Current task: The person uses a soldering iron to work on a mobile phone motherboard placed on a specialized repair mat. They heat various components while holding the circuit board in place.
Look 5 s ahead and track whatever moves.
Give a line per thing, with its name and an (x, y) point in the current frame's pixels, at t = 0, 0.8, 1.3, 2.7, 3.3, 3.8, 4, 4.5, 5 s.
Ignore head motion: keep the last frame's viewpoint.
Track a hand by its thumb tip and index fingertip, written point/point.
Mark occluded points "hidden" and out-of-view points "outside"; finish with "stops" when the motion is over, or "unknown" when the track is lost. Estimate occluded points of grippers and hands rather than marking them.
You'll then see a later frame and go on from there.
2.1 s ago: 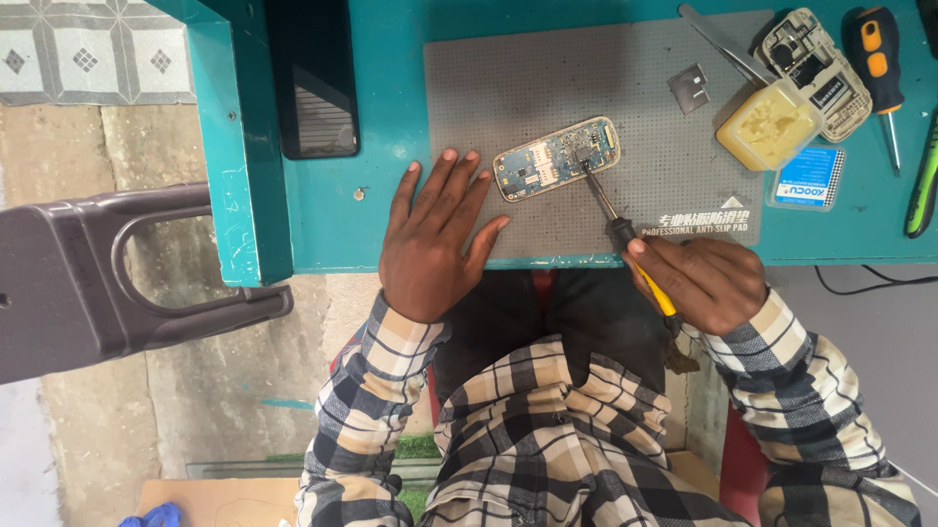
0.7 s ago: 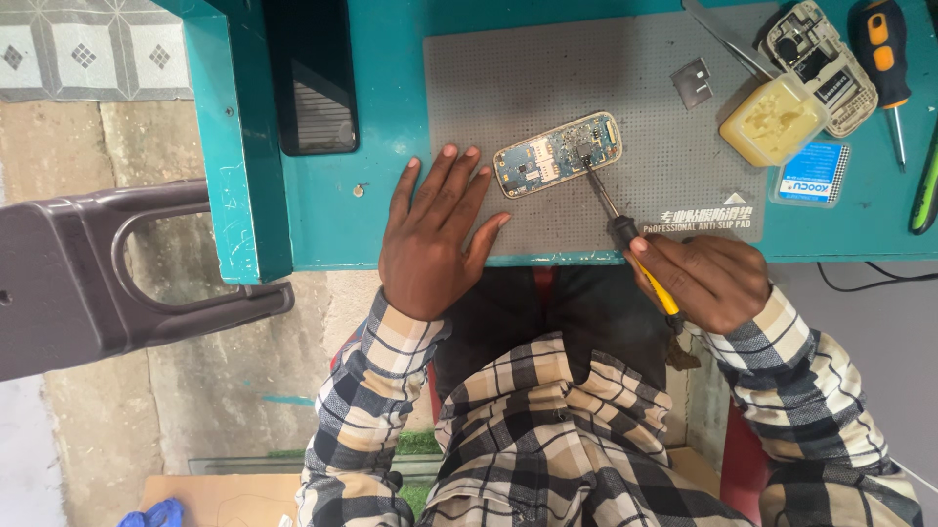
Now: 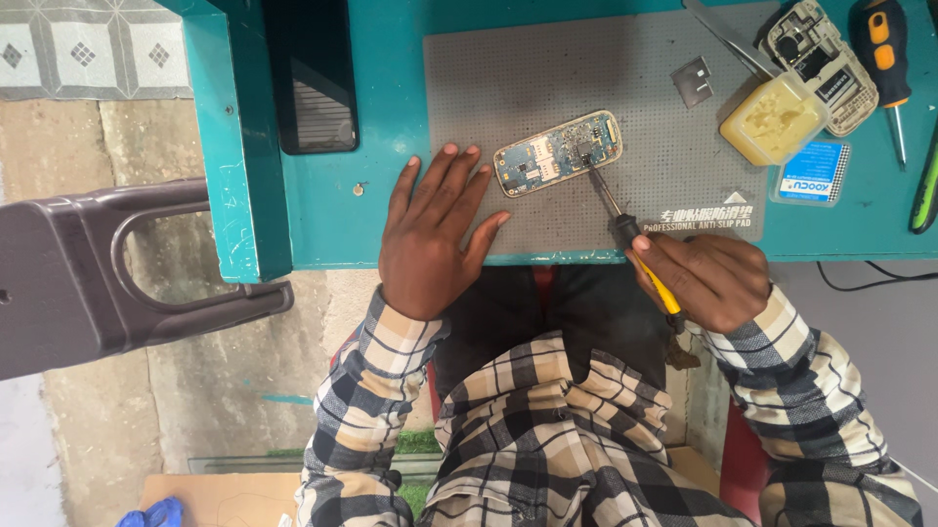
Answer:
phone motherboard in beige frame: (558, 154) (550, 150) (541, 144) (568, 168) stops
yellow-handled soldering iron: (633, 240) (632, 241) (634, 242) (620, 259) stops
left hand: (505, 220)/(486, 171) (529, 200)/(494, 150) (496, 192)/(495, 158) (532, 222)/(503, 138) stops
right hand: (638, 253)/(637, 236) (637, 252)/(636, 236) (641, 253)/(640, 235) (628, 270)/(625, 256) (625, 271)/(620, 255) (624, 270)/(620, 253) (629, 273)/(626, 257) stops

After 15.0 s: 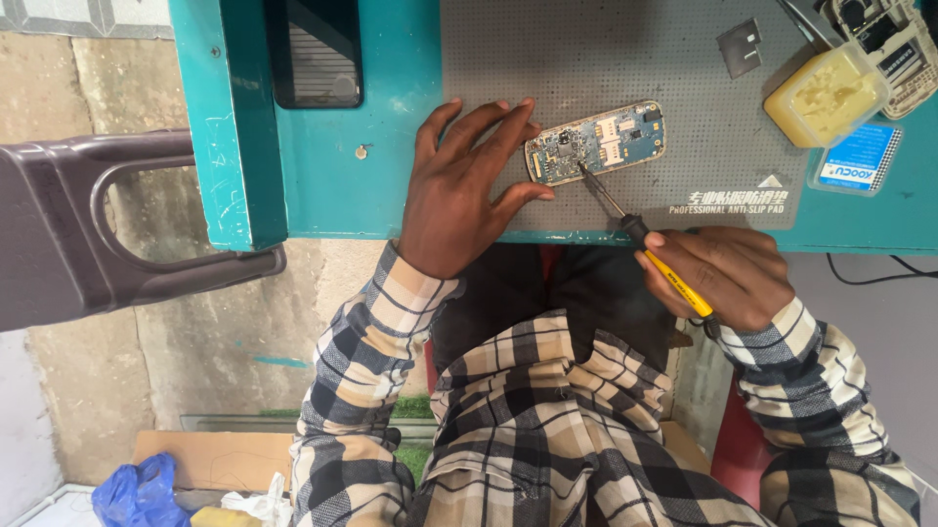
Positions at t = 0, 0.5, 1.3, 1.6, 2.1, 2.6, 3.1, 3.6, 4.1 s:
phone motherboard in beige frame: (595, 143) (577, 122) (594, 140) (606, 121) (612, 123) (591, 121) stops
yellow-handled soldering iron: (642, 239) (658, 239) (705, 237) (705, 239) (701, 236) (686, 221) (680, 222) stops
left hand: (551, 200)/(525, 102) (546, 195)/(511, 107) (552, 130)/(680, 40) (522, 130)/(595, 15) (555, 180)/(536, 56) (547, 175)/(509, 63) (547, 177)/(512, 68) stops
right hand: (649, 254)/(652, 237) (662, 251)/(672, 237) (707, 251)/(723, 232) (705, 254)/(723, 236) (705, 252)/(719, 232) (691, 236)/(703, 215) (683, 237)/(695, 217) stops

